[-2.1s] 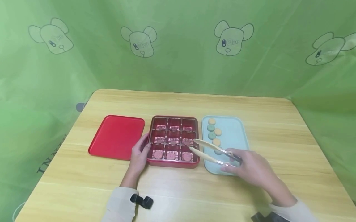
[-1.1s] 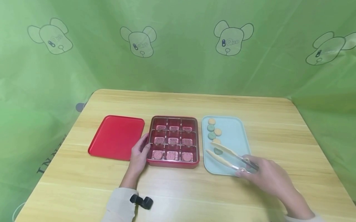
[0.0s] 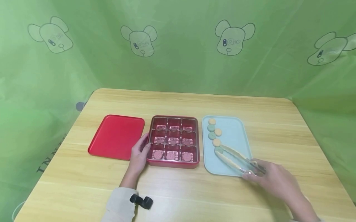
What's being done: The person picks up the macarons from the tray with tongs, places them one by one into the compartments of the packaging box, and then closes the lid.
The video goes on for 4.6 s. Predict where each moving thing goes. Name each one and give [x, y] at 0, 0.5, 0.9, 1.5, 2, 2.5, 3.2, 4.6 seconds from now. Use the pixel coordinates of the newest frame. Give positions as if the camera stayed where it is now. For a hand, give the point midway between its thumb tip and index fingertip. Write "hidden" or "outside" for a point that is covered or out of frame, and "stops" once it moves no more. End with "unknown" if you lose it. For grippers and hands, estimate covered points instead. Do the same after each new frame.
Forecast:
cream-tipped metal tongs: [240, 160] [240, 161] [238, 160] [229, 154] [225, 149] [219, 147] [213, 146] [216, 145]
green macaron: [219, 150] [219, 150] [217, 149] [208, 143] [204, 139] [198, 137] [192, 136] [188, 142]
right hand: [254, 167] [254, 167] [252, 166] [242, 161] [238, 156] [233, 154] [227, 154] [229, 152]

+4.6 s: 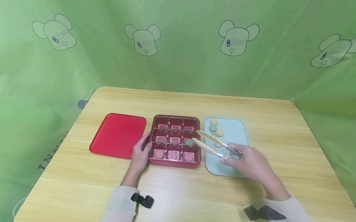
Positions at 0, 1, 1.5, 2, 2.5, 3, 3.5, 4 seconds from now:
cream-tipped metal tongs: [218, 146] [229, 144] [234, 143] [233, 141] [231, 141] [230, 139] stops
right hand: [231, 153] [243, 151] [246, 152] [244, 149] [244, 146] stops

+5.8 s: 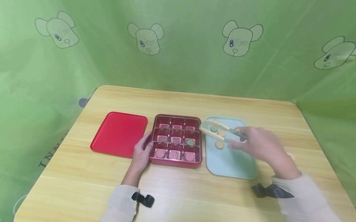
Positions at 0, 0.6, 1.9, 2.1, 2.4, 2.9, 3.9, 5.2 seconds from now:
cream-tipped metal tongs: [224, 132] [208, 135] [195, 139] [196, 139] [200, 138] [211, 136] [232, 135] [229, 133]
green macaron: [204, 126] [190, 129] [175, 141] stops
right hand: [238, 140] [224, 143] [210, 144] [211, 145] [215, 147] [226, 145] [245, 144] [242, 139]

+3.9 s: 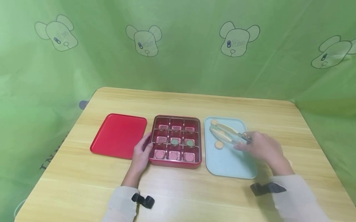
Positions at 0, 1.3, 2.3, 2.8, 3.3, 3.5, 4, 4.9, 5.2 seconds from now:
cream-tipped metal tongs: [231, 135] [228, 133] [214, 132] [204, 132] [194, 134] [191, 135] [184, 137] stops
green macaron: [214, 128] [210, 125] [196, 125] [186, 126] [177, 128] [174, 129] [166, 132] [162, 140] [162, 140]
right hand: [244, 144] [241, 139] [227, 139] [221, 143] [211, 144] [208, 145] [201, 146] [199, 151] [199, 150]

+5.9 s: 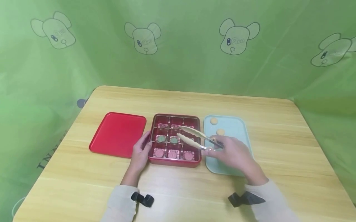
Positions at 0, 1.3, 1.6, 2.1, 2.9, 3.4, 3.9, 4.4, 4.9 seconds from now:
cream-tipped metal tongs: [201, 139] [235, 150] [238, 153] [238, 154] [234, 150] [228, 142] [222, 135] [214, 133] [213, 132]
orange macaron: [218, 143] [218, 143] [218, 143] [219, 143] [217, 139] [209, 131] [203, 125] [195, 124] [187, 126]
right hand: [216, 150] [247, 158] [251, 159] [251, 164] [248, 158] [242, 149] [236, 145] [228, 143] [226, 141]

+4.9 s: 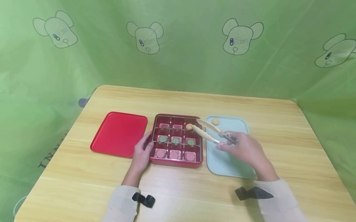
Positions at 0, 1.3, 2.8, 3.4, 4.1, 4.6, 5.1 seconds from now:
cream-tipped metal tongs: [215, 133] [228, 135] [239, 143] [237, 142] [230, 133] [220, 131] [211, 131]
orange macaron: [222, 133] [222, 133] [223, 133] [220, 131] [213, 124] [203, 122] [194, 122]
right hand: [228, 142] [242, 146] [254, 150] [251, 149] [244, 143] [235, 143] [226, 143]

